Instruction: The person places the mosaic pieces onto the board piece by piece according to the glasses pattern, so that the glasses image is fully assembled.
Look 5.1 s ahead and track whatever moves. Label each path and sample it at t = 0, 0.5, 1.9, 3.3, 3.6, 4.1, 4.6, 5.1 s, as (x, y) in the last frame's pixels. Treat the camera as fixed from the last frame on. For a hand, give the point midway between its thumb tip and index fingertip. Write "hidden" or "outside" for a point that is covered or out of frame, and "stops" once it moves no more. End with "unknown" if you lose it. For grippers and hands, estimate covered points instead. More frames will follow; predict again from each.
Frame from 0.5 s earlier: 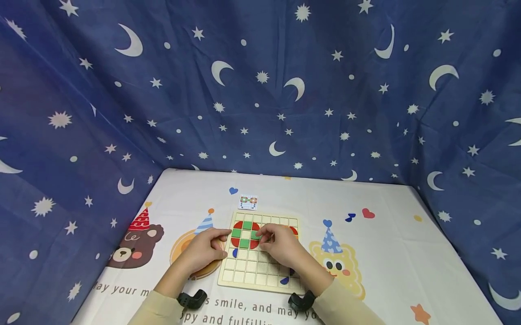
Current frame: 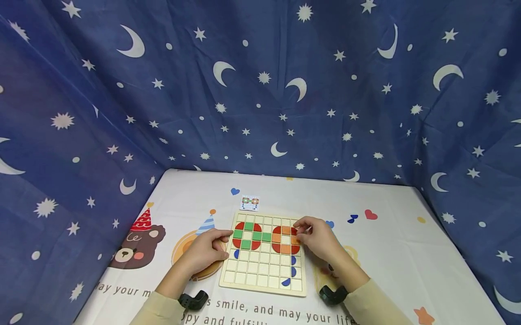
blue semicircle mosaic piece: (354, 217) (354, 217) (355, 215) (315, 227) (288, 238) (258, 250) (237, 260) (235, 264)
right hand: (295, 232) (331, 226) (353, 217) (314, 228) (287, 240) (257, 252) (236, 263) (233, 266)

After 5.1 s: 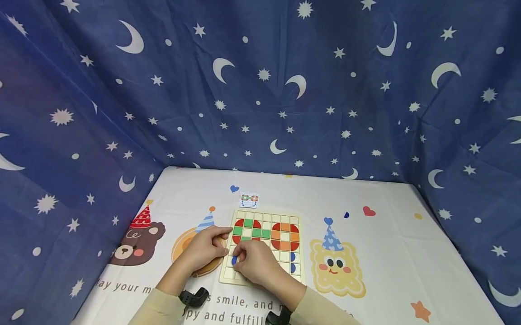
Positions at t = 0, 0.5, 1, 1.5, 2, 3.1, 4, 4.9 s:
blue semicircle mosaic piece: (347, 215) (347, 215) (347, 215) (347, 215) (347, 215) (346, 215) (345, 221) (305, 234)
right hand: (233, 263) (235, 262) (239, 260) (263, 245) (294, 232) (347, 217) (346, 223) (306, 237)

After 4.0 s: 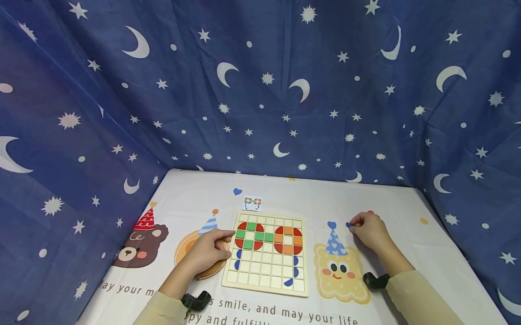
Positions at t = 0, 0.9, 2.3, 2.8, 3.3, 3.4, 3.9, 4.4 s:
blue semicircle mosaic piece: (349, 225) (309, 238) (245, 276) stops
right hand: (350, 227) (309, 241) (245, 278) stops

